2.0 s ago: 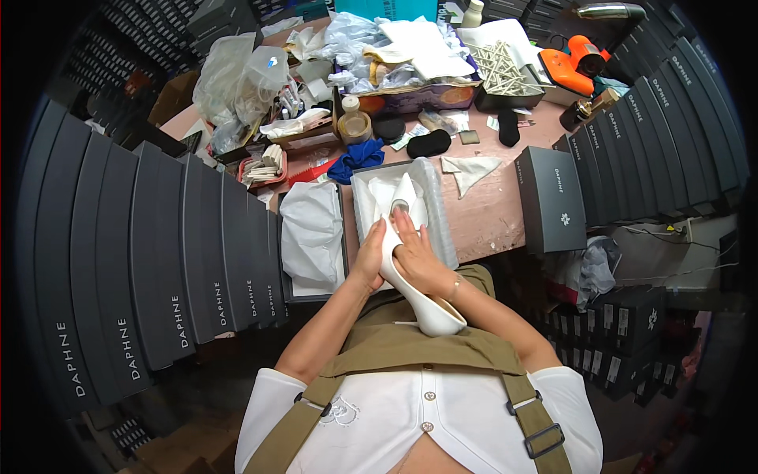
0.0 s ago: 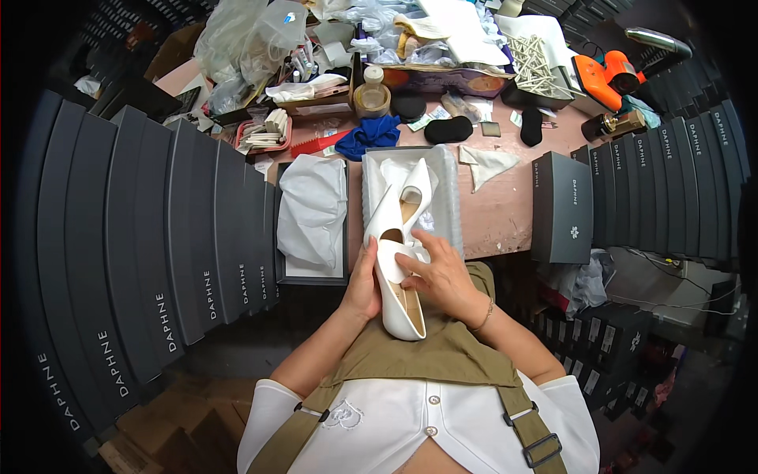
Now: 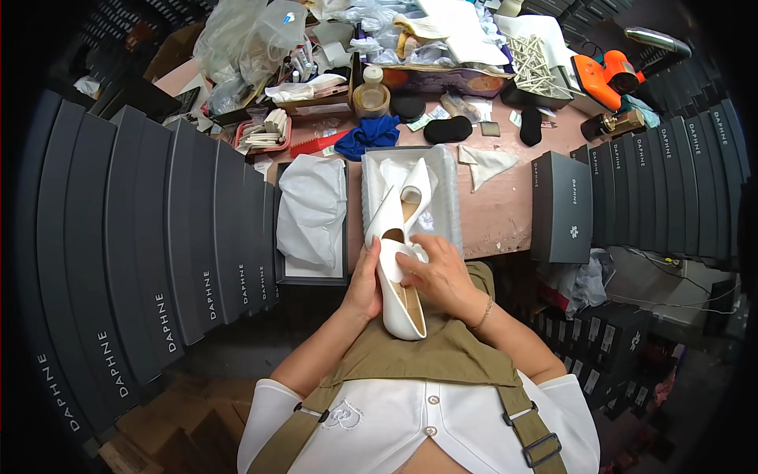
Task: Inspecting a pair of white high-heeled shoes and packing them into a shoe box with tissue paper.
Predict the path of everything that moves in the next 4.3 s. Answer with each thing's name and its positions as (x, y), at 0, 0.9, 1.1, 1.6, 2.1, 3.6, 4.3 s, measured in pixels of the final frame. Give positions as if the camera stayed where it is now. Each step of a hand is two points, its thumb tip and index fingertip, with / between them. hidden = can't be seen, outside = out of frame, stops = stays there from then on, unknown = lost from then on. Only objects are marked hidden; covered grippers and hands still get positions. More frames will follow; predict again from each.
white high-heeled shoe: (393, 263) (379, 258) (396, 279) (385, 263) (388, 256) (405, 224) (389, 232)
curved white shoe insert: hidden (415, 232) (406, 234) (382, 238) (381, 231) hidden hidden
small tissue wad: (426, 220) (426, 220) (426, 220) (413, 233) (398, 248) hidden hidden
left hand: (369, 236)/(394, 233) (361, 236)/(391, 240) (367, 237)/(397, 236) (374, 247)/(377, 234) (372, 239)/(365, 225) (381, 241)/(401, 223) (372, 238)/(399, 237)
right hand: (405, 272)/(402, 253) (419, 245)/(420, 235) (389, 244)/(384, 226) (423, 223)/(424, 216) (395, 256)/(410, 239) (421, 259)/(426, 213) (405, 283)/(408, 269)

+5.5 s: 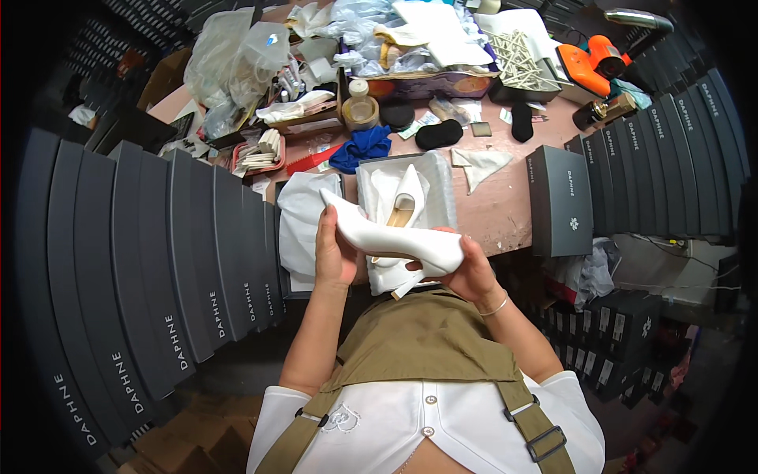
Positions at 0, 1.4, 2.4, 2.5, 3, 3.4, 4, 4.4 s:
white high-heeled shoe: (391, 238) (392, 256) (473, 213) (492, 208) (452, 221) (450, 226) (452, 223) (486, 198)
white high-heeled shoe: (405, 207) (405, 207) (422, 213) (420, 206) (410, 211) (412, 215) (423, 209) (410, 204)
left hand: (323, 208)/(345, 202) (315, 217)/(347, 214) (402, 242)/(400, 232) (396, 245)/(389, 228) (379, 264)/(369, 232) (389, 265)/(378, 235) (406, 259)/(388, 234) (399, 245)/(382, 222)
right hand: (466, 236)/(427, 231) (456, 277)/(429, 251) (475, 225)/(482, 215) (490, 229)/(497, 212) (459, 254)/(461, 222) (455, 255)/(454, 228) (461, 245)/(457, 226) (492, 206)/(498, 192)

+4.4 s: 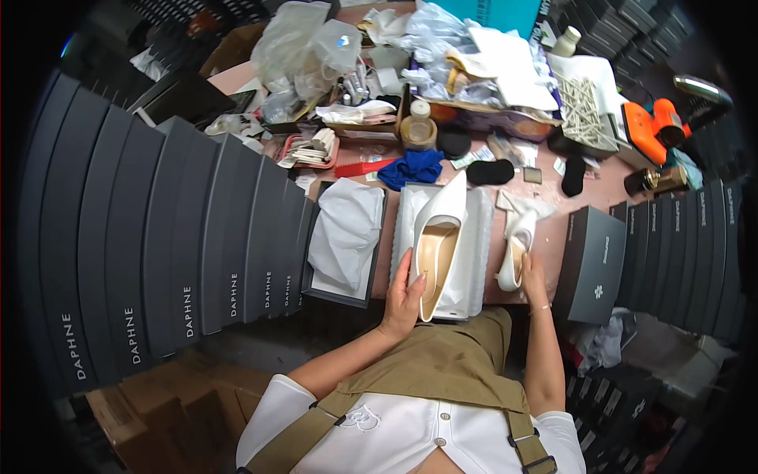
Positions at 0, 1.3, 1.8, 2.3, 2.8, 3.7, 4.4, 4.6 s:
white high-heeled shoe: (518, 246) (516, 250) (516, 250) (516, 250) (516, 250) (516, 250) (516, 253) (523, 316)
white high-heeled shoe: (438, 243) (408, 283) (430, 253) (333, 223) (481, 304) hidden hidden hidden
white dust bag: (346, 230) (368, 224) (418, 247) (341, 229) (481, 296) hidden (437, 272) (437, 272)
white dust bag: (415, 207) (415, 207) (415, 207) (415, 207) (430, 224) (436, 226) (440, 218) (434, 217)
left hand: (421, 276)/(410, 250) (345, 282)/(351, 268) (427, 349)/(447, 331) (341, 262)/(328, 243) (437, 294)/(458, 234) (415, 283)/(407, 253) (416, 234)/(416, 225) (409, 234)/(412, 225)
right hand: (521, 255)/(531, 241) (429, 303)/(408, 281) (422, 261)/(407, 245) (400, 326)/(407, 285) (482, 308)/(472, 289) (450, 245)/(454, 236) (504, 270)/(516, 260) (571, 352)/(537, 320)

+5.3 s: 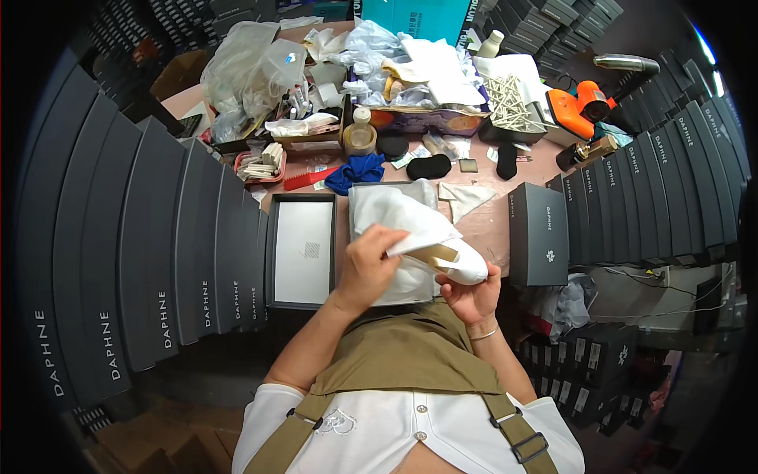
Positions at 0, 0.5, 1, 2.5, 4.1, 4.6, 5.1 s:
white high-heeled shoe: (450, 257) (455, 241) hidden hidden hidden hidden hidden
white dust bag: (406, 281) (406, 281) (390, 232) hidden hidden hidden hidden
white dust bag: (405, 220) (459, 238) (485, 242) (502, 226) (387, 240) (377, 226) (377, 233)
dark grey shoe box: (394, 244) (394, 244) (393, 248) (375, 253) stops
translucent tissue paper sheet: (426, 196) (426, 196) (426, 196) (418, 236) (432, 252) (434, 233) (434, 233)
left hand: (400, 255)/(407, 236) (469, 318)/(481, 308) (349, 296)/(354, 308) (409, 222)/(414, 226) (385, 256)/(360, 223) (368, 283)/(371, 279) (368, 294)/(368, 293)
right hand: (488, 262)/(454, 247) (467, 250)/(456, 241) (401, 267)/(406, 249) (515, 226)/(505, 206) (448, 199)/(444, 201) (379, 241)/(368, 217) (379, 235)/(372, 216)

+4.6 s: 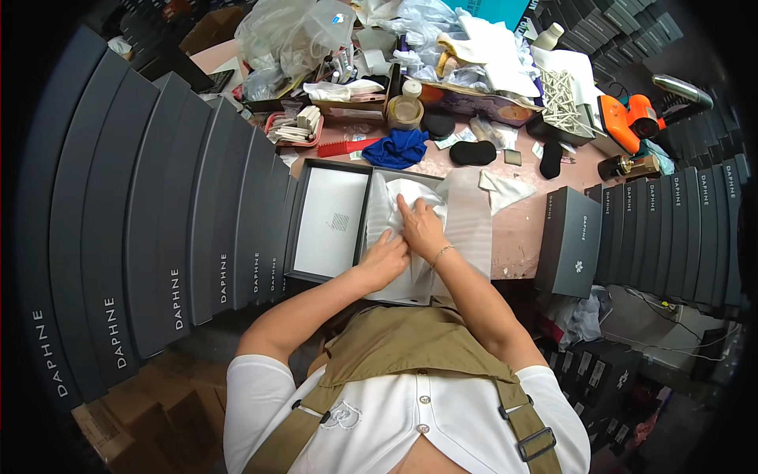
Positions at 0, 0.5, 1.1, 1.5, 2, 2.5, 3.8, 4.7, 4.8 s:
white dust bag: (411, 207) (410, 215) (410, 216) (409, 230) (420, 233) (420, 231) hidden hidden hidden
dark grey shoe box: (403, 239) (403, 239) (403, 239) (403, 239) (403, 239) (403, 239) (403, 239) (572, 248) (581, 244)
dark grey shoe box lid: (329, 222) (329, 222) (329, 222) (329, 222) (329, 222) (329, 222) (472, 236) (589, 245) (601, 240)
translucent tissue paper sheet: (467, 228) (467, 228) (455, 229) (465, 235) (472, 234) (469, 233) (408, 222) hidden hidden
left hand: (394, 265)/(397, 261) (391, 276)/(392, 275) (427, 234)/(410, 221) (415, 248)/(412, 240) (406, 252)/(406, 235) (405, 243)/(415, 227) (442, 287)/(432, 259) (498, 311)/(511, 276) (482, 304)/(492, 277)
right hand: (411, 223)/(403, 196) (411, 218)/(407, 197) (461, 271)/(462, 267) (476, 278)/(473, 277) (508, 257)/(492, 259) (509, 261)/(493, 251) (499, 250)/(482, 249) (610, 259)/(614, 250) (615, 232)/(623, 216)

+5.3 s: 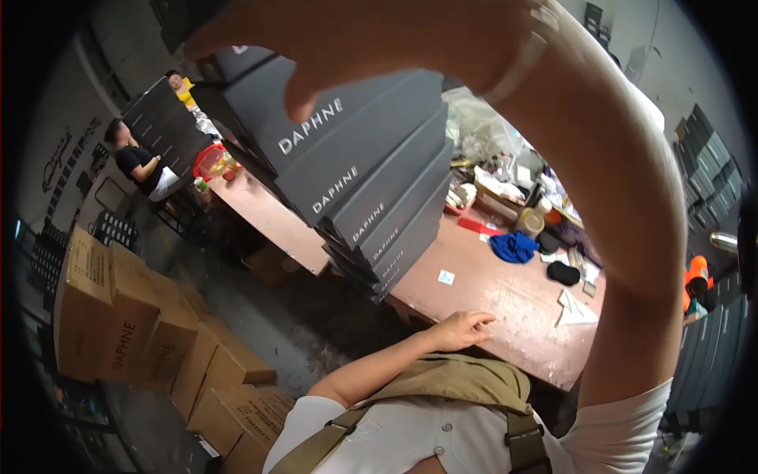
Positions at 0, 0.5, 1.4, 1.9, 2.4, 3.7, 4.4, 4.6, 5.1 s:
dark grey shoe box: (231, 77) (266, 24) (507, 323) (524, 316) stops
dark grey shoe box lid: hidden (215, 1) (506, 320) (502, 293) (450, 268) stops
translucent tissue paper sheet: hidden hidden hidden (533, 308) (474, 297) (487, 303) stops
white high-heeled shoe: hidden hidden hidden hidden hidden (512, 288) (542, 292) (537, 293) (505, 308)
white dust bag: hidden hidden hidden hidden (530, 304) (493, 296) (464, 253) (446, 257) (454, 255)
shoe support stick: hidden hidden hidden hidden hidden hidden (537, 287) (527, 289) (498, 325)
left hand: (486, 335)/(491, 317) (525, 315)/(535, 292) (479, 317)/(474, 318) (455, 275)/(457, 274) (523, 347)/(532, 323) (470, 285)/(485, 292) (440, 249)/(439, 240) (445, 293)/(434, 277) (503, 291)/(507, 304)
right hand: (291, 59)/(195, 29) (348, 15)/outside (509, 352)/(522, 348) (505, 330)/(510, 324) (467, 337)/(481, 315) (483, 315)/(485, 304) (548, 316)/(560, 315) (548, 316)/(563, 309) (528, 308)/(535, 304)

